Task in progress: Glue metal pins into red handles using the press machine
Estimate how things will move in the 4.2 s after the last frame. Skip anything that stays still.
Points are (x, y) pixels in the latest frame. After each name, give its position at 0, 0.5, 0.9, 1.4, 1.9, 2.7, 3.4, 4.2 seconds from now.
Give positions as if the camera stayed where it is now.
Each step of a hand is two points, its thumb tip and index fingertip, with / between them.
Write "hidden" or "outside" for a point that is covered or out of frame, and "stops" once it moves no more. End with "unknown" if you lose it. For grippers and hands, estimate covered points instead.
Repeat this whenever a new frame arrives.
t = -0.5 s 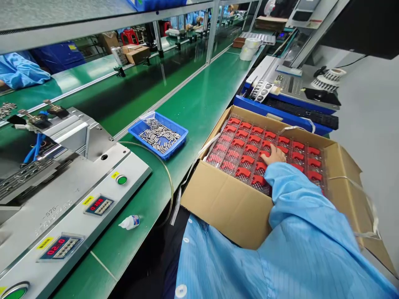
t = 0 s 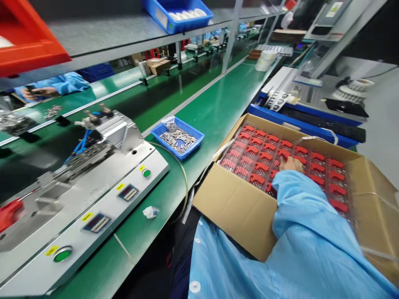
white glue bottle: (150, 213) (150, 213) (150, 213) (140, 213) (123, 231) (117, 241) (115, 255) (117, 228)
red plastic handle: (284, 155) (190, 191) (109, 281) (89, 276) (88, 278) (92, 276) (91, 279) (84, 286)
right hand: (281, 153)/(280, 161) (178, 196)/(187, 195) (133, 239)/(141, 236) (124, 221)/(125, 211) (108, 245)/(106, 236) (97, 255)/(109, 249) (93, 255)/(110, 262) (105, 235)/(120, 221)

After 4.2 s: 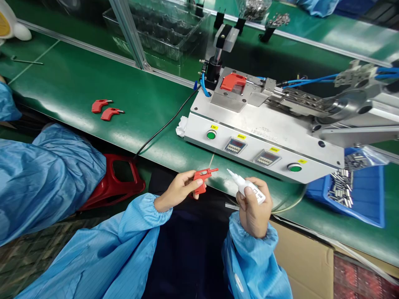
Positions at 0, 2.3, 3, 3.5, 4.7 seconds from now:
white glue bottle: (249, 189) (244, 179) stops
red plastic handle: (233, 81) (233, 81) (233, 81) (233, 81) (271, 125)
red plastic handle: (201, 179) (186, 160) (193, 161) (197, 162) (262, 67)
small metal pin: hidden hidden (337, 132) (263, 81) hidden
left hand: (206, 179)/(207, 180) (196, 165)/(189, 157) (199, 163)/(197, 159) (200, 164)/(202, 159) (252, 78)/(256, 71)
right hand: (245, 183)/(245, 182) (349, 169)/(351, 170) (334, 129)/(326, 124) (265, 82)/(255, 86) (289, 135)/(285, 128)

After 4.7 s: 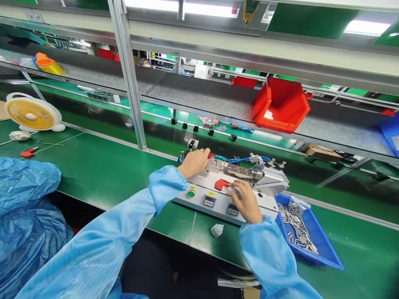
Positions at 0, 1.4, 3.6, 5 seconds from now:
red plastic handle: (221, 184) (111, 181) stops
red plastic handle: (209, 155) (196, 163) stops
red plastic handle: hidden hidden (211, 261) (180, 233)
left hand: (204, 160)/(206, 157) (186, 196)/(190, 193) (187, 243)/(188, 241) (184, 232)/(180, 240)
right hand: (230, 190)/(228, 186) (253, 212)/(254, 214) (196, 253)/(186, 230) (210, 232)/(211, 238)

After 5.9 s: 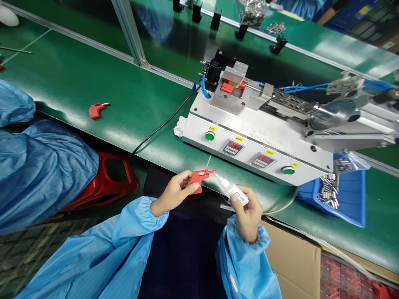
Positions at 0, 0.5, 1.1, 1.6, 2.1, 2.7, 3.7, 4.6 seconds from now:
white glue bottle: (234, 193) (235, 193) (238, 183) stops
red plastic handle: (229, 86) (229, 86) (229, 86) (229, 86) (229, 86) (229, 86) (238, 85) (271, 129)
red plastic handle: (198, 179) (198, 179) (190, 169) (187, 165) (188, 166) (193, 164) (194, 161) (236, 82)
left hand: (201, 181)/(197, 183) (200, 181)/(196, 184) (197, 172)/(190, 169) (192, 170)/(187, 168) (192, 169)/(188, 167) (195, 166)/(193, 165) (196, 164)/(195, 164) (230, 88)/(238, 74)
right hand: (231, 191)/(231, 190) (230, 191)/(229, 190) (228, 184)/(232, 180) (367, 180)/(356, 185) (346, 175)/(347, 181) (352, 153)/(340, 150) (252, 85)/(244, 82) (282, 136)/(280, 129)

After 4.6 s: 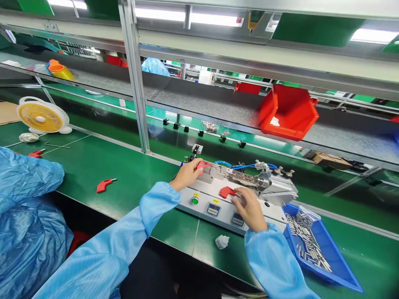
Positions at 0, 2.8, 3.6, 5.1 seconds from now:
left hand: (199, 169)/(202, 162) (169, 233)/(164, 233) (184, 261)/(185, 253) (182, 248)/(180, 254)
right hand: (234, 196)/(232, 191) outside (219, 253)/(220, 247) (210, 241)/(212, 254)

